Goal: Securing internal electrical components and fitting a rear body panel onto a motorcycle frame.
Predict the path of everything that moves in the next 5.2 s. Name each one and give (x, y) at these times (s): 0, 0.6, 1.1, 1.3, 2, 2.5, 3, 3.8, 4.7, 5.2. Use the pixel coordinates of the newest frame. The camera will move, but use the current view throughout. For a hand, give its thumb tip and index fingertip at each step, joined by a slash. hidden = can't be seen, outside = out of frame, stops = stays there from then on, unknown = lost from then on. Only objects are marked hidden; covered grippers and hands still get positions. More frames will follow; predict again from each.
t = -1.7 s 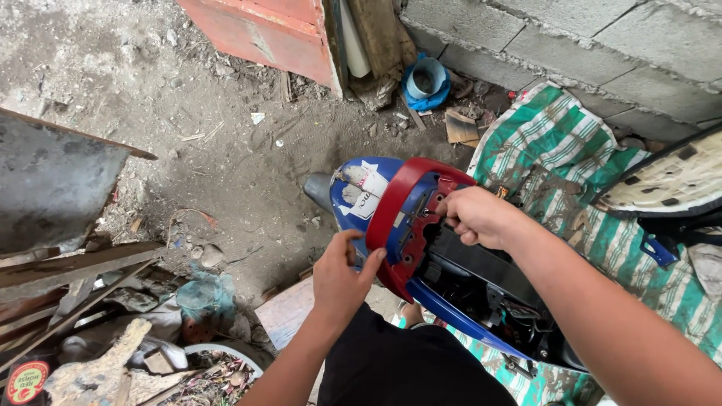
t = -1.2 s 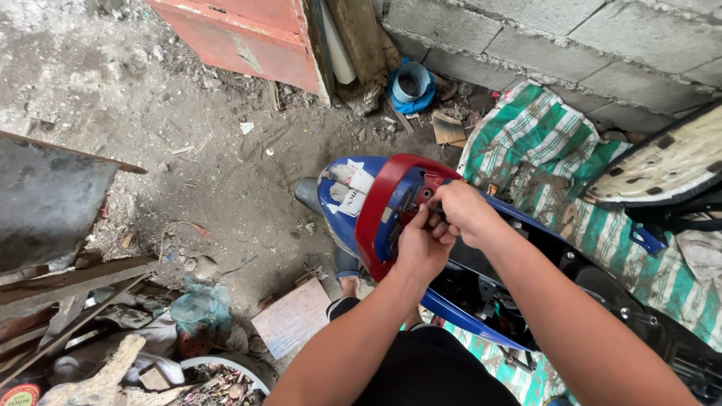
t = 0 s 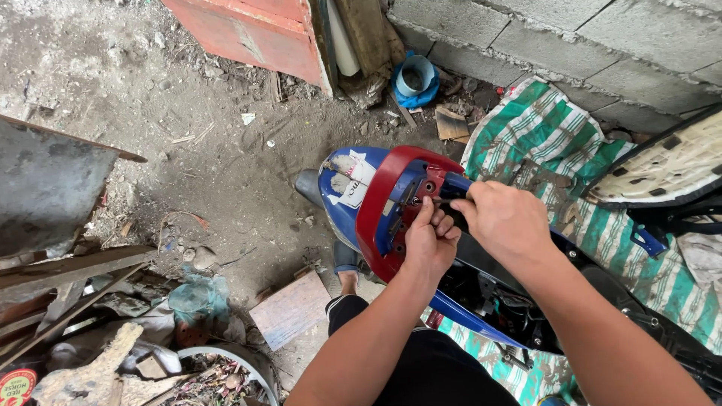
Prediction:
silver socket-head bolt: hidden hidden hidden hidden hidden hidden hidden (479, 295) (435, 260) (408, 232)
small metal washer: hidden hidden hidden hidden hidden (404, 281) (418, 282) (442, 282) hidden hidden
left hand: (427, 199)/(439, 201) (428, 201)/(437, 210) (425, 198)/(437, 209) (420, 209)/(438, 222) (440, 235)/(453, 245) (408, 265)/(429, 260) (414, 278)/(423, 270) (442, 275)/(441, 274) (420, 284)/(418, 293) (339, 326)/(330, 314)
right hand: (463, 208)/(474, 202) (447, 200)/(458, 213) (463, 213)/(478, 211) (447, 206)/(451, 236) (440, 193)/(464, 217) (446, 202)/(451, 185) (438, 201)/(456, 209) (484, 303)/(481, 291) (446, 266)/(433, 258) (414, 232)/(407, 229)

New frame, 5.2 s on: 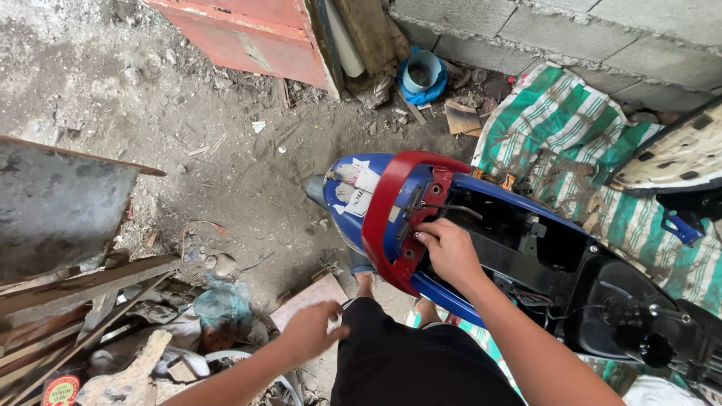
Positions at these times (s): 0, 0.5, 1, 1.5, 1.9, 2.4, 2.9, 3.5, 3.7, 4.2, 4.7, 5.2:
black L-shaped hex key: (456, 208) (456, 208) (456, 208) (456, 208) (454, 207) (460, 233) (441, 245) (439, 244) (449, 245) (444, 242) (440, 240) (434, 243)
left hand: (351, 330)/(342, 317) (412, 283)/(394, 279) (407, 284)/(389, 283) (409, 283)/(390, 276) (410, 283)/(392, 280) (409, 282)/(392, 280) (410, 283)/(393, 281) (417, 289)/(393, 280) (455, 261)/(448, 233) (438, 222)/(440, 205) (381, 253)/(360, 227) (384, 258)/(366, 237)
right hand: (421, 234)/(414, 230) (418, 231)/(414, 231) (418, 241)/(415, 240) (418, 234)/(432, 232) (434, 209)/(426, 204) (435, 235)/(428, 230) (420, 243)/(419, 233) (413, 236)/(425, 245) (421, 240)/(426, 244) (428, 236)/(428, 235) (421, 239)/(414, 236) (420, 237)/(416, 236)

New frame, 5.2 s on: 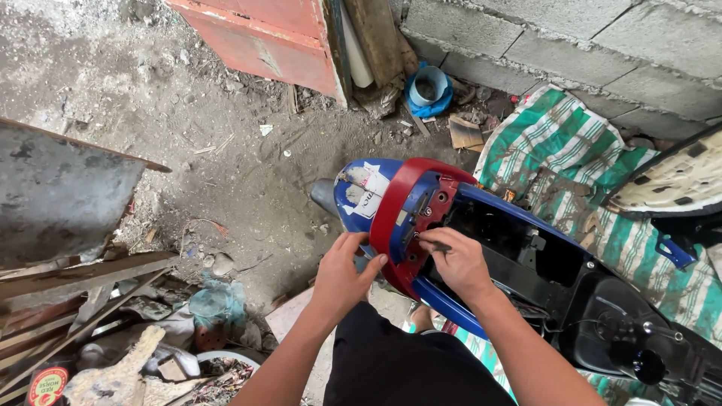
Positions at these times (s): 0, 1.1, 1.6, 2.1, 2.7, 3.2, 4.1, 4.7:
black L-shaped hex key: (438, 246) (493, 242) (573, 366) outside (640, 384) (651, 380) (671, 391) (675, 401)
left hand: (388, 258)/(372, 237) (384, 250)/(367, 220) (543, 336)/(521, 337) (633, 371)/(630, 355) (625, 361)/(617, 347) (623, 359)/(617, 351) (648, 351)/(638, 349) (635, 348)/(627, 345)
right hand: (423, 240)/(420, 239) (458, 231)/(460, 236) (561, 361)/(544, 352) outside (639, 370)/(643, 376) (643, 370)/(645, 374) (649, 384)/(663, 375) (658, 396)/(664, 391)

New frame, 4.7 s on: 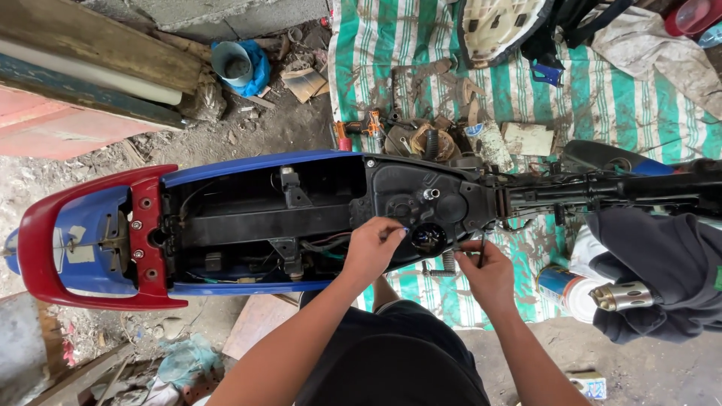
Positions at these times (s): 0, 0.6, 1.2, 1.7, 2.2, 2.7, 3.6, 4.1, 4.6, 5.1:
black L-shaped hex key: (482, 250) (482, 254) (481, 257) (486, 262) (483, 257) (477, 251) (467, 248) (472, 248) (462, 252) (455, 250)
left hand: (402, 230)/(404, 229) (410, 231)/(418, 228) (424, 244)/(425, 236) (435, 235)/(429, 235) (404, 233)/(413, 228) (431, 246)/(430, 241) (429, 243)/(422, 245) (430, 243)/(432, 239) (381, 253)/(394, 248) (397, 251)/(404, 265)
right hand: (458, 258)/(462, 249) (460, 262)/(463, 255) (461, 264)/(464, 257) (465, 271)/(468, 262) (465, 263)/(466, 255) (462, 260)/(458, 250) (455, 253)/(453, 243) (465, 253)/(456, 245) (444, 255)/(445, 250) (459, 255)/(455, 242)

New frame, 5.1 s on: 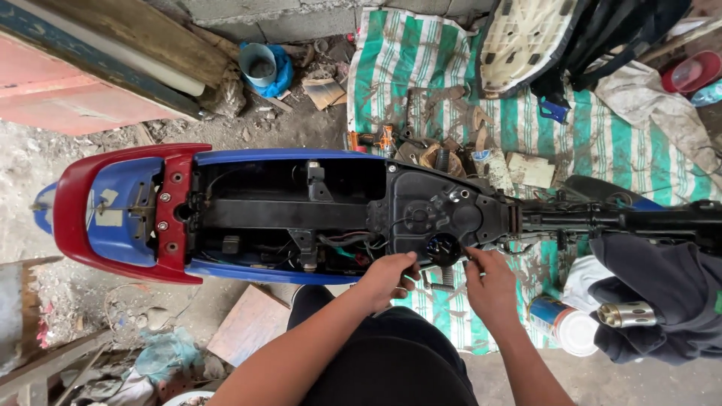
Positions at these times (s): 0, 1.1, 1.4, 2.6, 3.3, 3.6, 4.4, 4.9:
black L-shaped hex key: (469, 258) (269, 294) (227, 255) hidden hidden hidden hidden (225, 247)
small dark metal washer: hidden (218, 306) (200, 294) (138, 254) hidden hidden hidden (128, 254)
left hand: (412, 254)/(418, 268) (248, 288)/(259, 275) (190, 297)/(206, 287) (174, 274)/(182, 286) (178, 273)/(184, 286) (171, 277)/(178, 289) (176, 275)/(180, 288) (169, 308)/(177, 320)
right hand: (473, 263)/(470, 251) (260, 305)/(255, 292) (216, 270)/(212, 258) (193, 252)/(191, 248) (206, 253)/(210, 242) (192, 252)/(192, 241) (195, 249)/(204, 242) (218, 260)/(216, 260)

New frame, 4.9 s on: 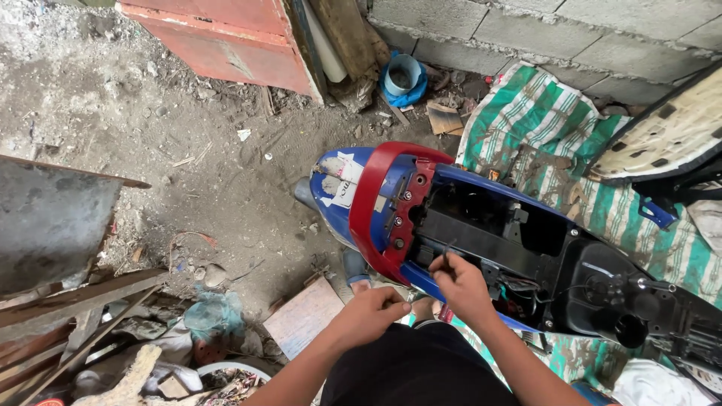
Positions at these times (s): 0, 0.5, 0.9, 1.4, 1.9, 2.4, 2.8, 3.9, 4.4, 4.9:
black L-shaped hex key: (447, 259) hidden hidden hidden hidden hidden (460, 251) hidden hidden hidden
left hand: (410, 305)/(401, 317) (405, 278)/(390, 281) (401, 278)/(386, 284) (403, 277)/(386, 282) (403, 278)/(386, 284) (399, 295)/(391, 298) (392, 248)/(424, 260) (406, 278)/(413, 269) (410, 260)/(412, 249) (405, 259)/(399, 238)
right hand: (438, 270)/(429, 268) (398, 245)/(400, 241) (396, 248)/(398, 241) (395, 248)/(405, 243) (397, 247)/(404, 244) (396, 246)/(401, 244) (451, 265)/(443, 255) (425, 184)/(427, 177) (420, 181)/(424, 179) (436, 213)/(427, 206)

